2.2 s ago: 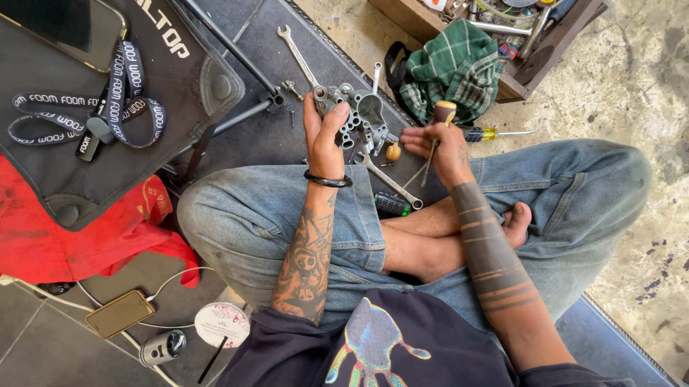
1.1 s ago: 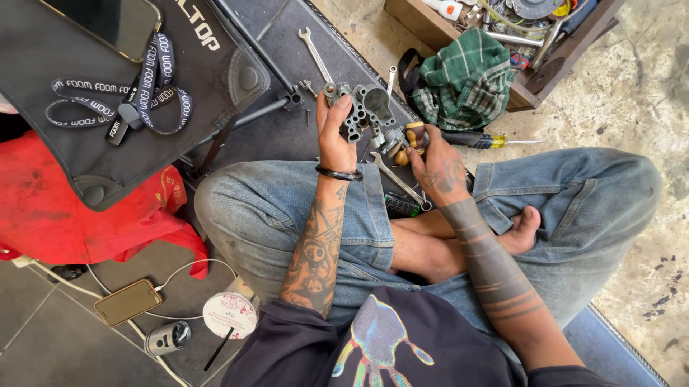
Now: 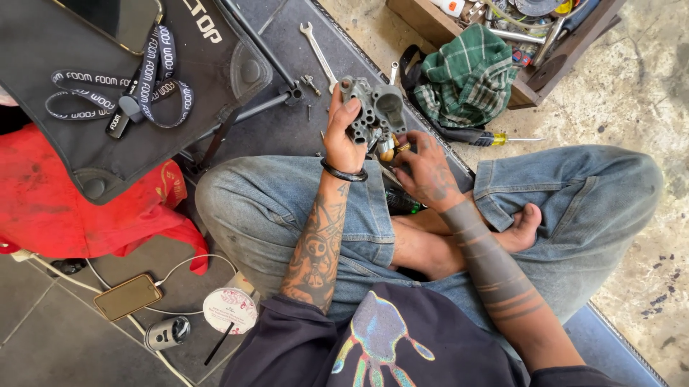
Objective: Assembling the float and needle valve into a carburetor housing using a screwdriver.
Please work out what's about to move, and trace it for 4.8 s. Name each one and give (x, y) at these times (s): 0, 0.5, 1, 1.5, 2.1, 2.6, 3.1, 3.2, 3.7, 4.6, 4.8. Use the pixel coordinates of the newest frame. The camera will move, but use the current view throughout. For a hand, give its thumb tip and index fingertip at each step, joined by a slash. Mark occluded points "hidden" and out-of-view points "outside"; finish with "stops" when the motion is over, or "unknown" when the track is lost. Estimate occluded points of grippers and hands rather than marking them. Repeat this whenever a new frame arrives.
grey metal carburetor housing: (374, 110) (397, 112) (409, 123) (393, 119) (340, 98) (329, 97) (337, 97) (344, 102) (400, 119) (402, 125) (402, 126)
brown and yellow handled screwdriver: (403, 151) (413, 154) (413, 154) (413, 154) (413, 154) (414, 148) (420, 145) (436, 137) (519, 147) (487, 177) (488, 176)
left hand: (356, 105)/(355, 85) (396, 108)/(385, 98) (428, 119)/(405, 109) (390, 103)/(381, 103) (307, 88)/(321, 76) (289, 95)/(310, 78) (300, 92)/(322, 75) (316, 93)/(333, 82) (399, 109)/(386, 98) (404, 110)/(390, 106) (404, 110)/(389, 107)
right hand: (395, 171)/(398, 167) (436, 144)/(444, 135) (425, 140)/(432, 127) (402, 152)/(401, 115) (433, 132)/(435, 122) (419, 153)/(425, 129) (417, 158)/(429, 139) (433, 144)/(444, 125) (493, 146)/(531, 121) (465, 166)/(477, 162) (460, 164)/(499, 128)

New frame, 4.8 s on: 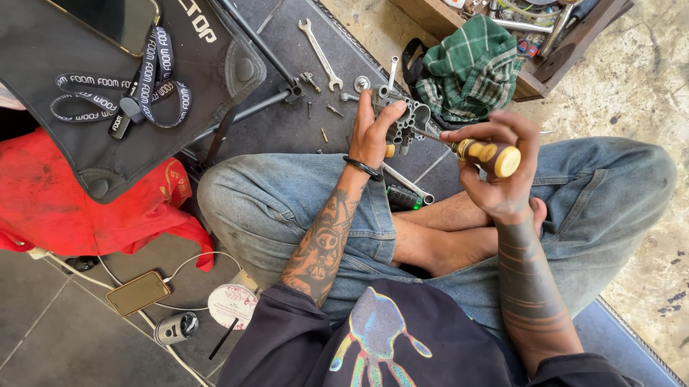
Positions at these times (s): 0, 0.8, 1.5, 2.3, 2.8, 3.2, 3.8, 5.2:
brown and yellow handled screwdriver: (469, 151) (468, 140) (476, 135) (470, 138) (465, 139) (470, 136) (465, 136) (463, 135)
right hand: (461, 154)/(499, 115) (472, 153)/(502, 95) (467, 146)/(492, 96) (465, 157)/(484, 94) (452, 145)/(480, 103) (460, 151)/(477, 96) (455, 153)/(473, 95) (469, 139)/(478, 96)

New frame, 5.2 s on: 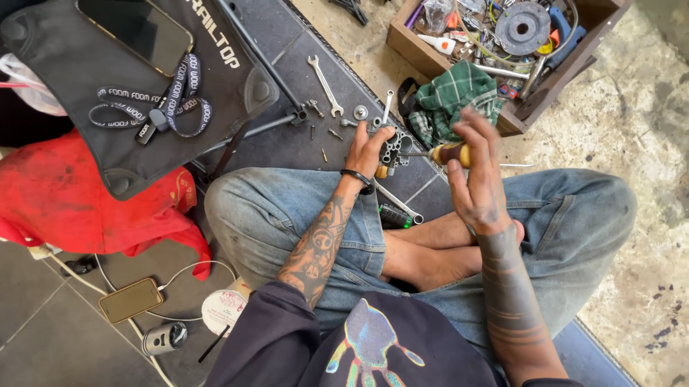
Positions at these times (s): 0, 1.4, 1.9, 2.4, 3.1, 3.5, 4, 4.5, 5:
grey metal carburetor housing: (394, 146) (393, 147) (383, 140) (355, 120) (351, 125) (355, 126) (353, 124) (348, 123) (344, 129)
brown and yellow handled screwdriver: (441, 155) (442, 168) (424, 166) (451, 176) (396, 172) (413, 194) stops
small silver wrench: (388, 109) (388, 109) (388, 109) (388, 109) (388, 109) (388, 109) (388, 109) (393, 89) (391, 84)
left hand: (395, 131)/(382, 132) (397, 132)/(380, 128) (407, 140)/(379, 121) (361, 112)/(343, 106) (333, 112)/(332, 105) (337, 111)/(338, 107) (337, 108)/(338, 109) (329, 110)/(328, 110) (327, 119)/(324, 115)
right hand: (448, 160)/(454, 124) (434, 172)/(443, 154) (435, 181)/(428, 166) (438, 186)/(440, 169) (400, 181)/(385, 149) (402, 183)/(392, 151) (388, 180)/(378, 147) (416, 127)/(412, 117) (401, 105)/(403, 99)

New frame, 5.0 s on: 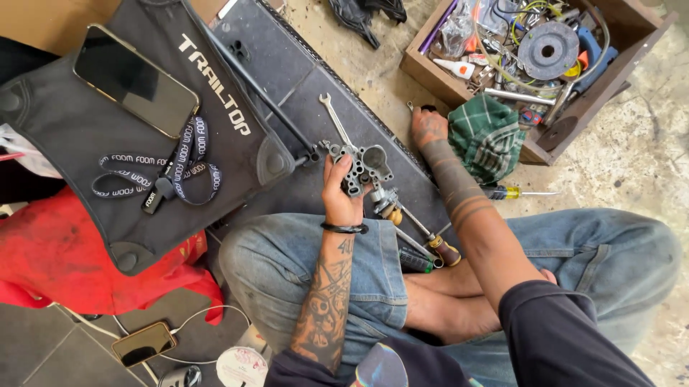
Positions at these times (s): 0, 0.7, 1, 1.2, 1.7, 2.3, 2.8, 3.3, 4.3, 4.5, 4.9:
grey metal carburetor housing: (363, 168) (344, 163) (347, 159) (358, 157) (437, 206) (419, 187) (414, 188) (427, 200) (429, 199) (417, 193) (418, 190)
small silver wrench: (411, 108) (400, 196) (381, 256) stops
left hand: (345, 158)/(341, 150) (318, 147)/(326, 144) (322, 141)/(328, 140) (336, 139)/(336, 138) (435, 181)/(429, 172) (439, 194)/(413, 171) (417, 178)/(403, 161) (436, 205)/(420, 178) (411, 186)/(420, 177) (393, 173)/(409, 166) (388, 166)/(399, 154)
right hand: (418, 122)/(420, 116) (412, 173)/(410, 168) (397, 183)/(387, 170) (426, 181)/(416, 166) (429, 233)/(446, 180) (425, 236)/(426, 204) (468, 210)/(478, 207) (440, 231)/(446, 217) (428, 256)/(439, 197) (523, 259)/(472, 221) (433, 245)/(451, 197)

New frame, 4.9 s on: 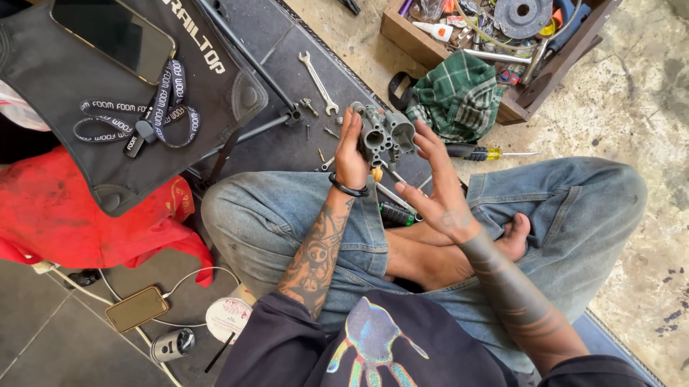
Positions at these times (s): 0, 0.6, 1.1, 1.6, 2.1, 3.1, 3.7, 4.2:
grey metal carburetor housing: (384, 134) (394, 143) (392, 138) (421, 144) (479, 135) (410, 165) (328, 118) (334, 121)
carburetor cover with yellow float: (377, 172) (377, 172) (377, 172) (377, 172) (377, 172) (377, 172) (377, 172) (363, 161)
left hand: (357, 116)/(367, 105) (364, 121)/(373, 117) (367, 113)/(375, 111) (394, 131)/(403, 134) (400, 147)/(419, 130) (400, 143)/(419, 136) (291, 112)/(319, 89) (298, 110)/(333, 92)
right hand: (399, 182)/(412, 134) (386, 198)/(403, 134) (413, 176)/(419, 135) (411, 174)/(430, 116) (517, 137)/(447, 120) (402, 196)/(422, 133) (409, 188)/(402, 167) (375, 175)/(367, 144)

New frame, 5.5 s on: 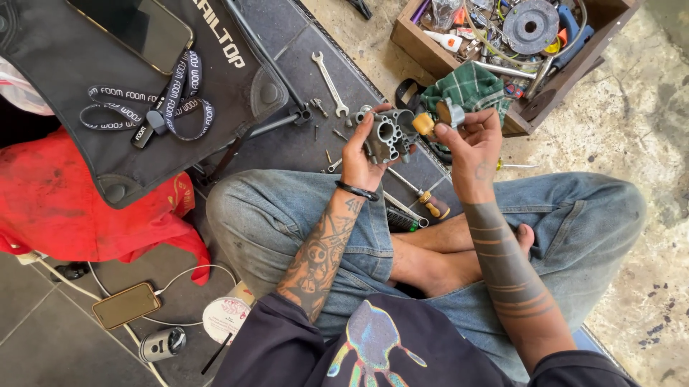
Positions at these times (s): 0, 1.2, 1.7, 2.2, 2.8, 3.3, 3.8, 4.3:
grey metal carburetor housing: (391, 134) (381, 130) (387, 138) (381, 127) (380, 151) (374, 161) stops
carburetor cover with yellow float: (440, 117) (407, 123) (412, 130) (434, 116) (446, 122) (449, 129) (482, 213) (539, 314)
left hand: (367, 112)/(389, 102) (353, 110)/(381, 103) (364, 115)/(390, 105) (368, 109)/(379, 101) (385, 167)/(379, 136) (405, 150)/(401, 115) (443, 226)/(434, 209) (482, 292)/(482, 283)
right hand: (440, 124)/(466, 117) (409, 144)/(424, 120) (407, 144)/(426, 117) (436, 130)/(451, 107) (464, 129)/(462, 106) (468, 143)/(468, 118) (477, 222)/(500, 184) (518, 298)/(535, 258)

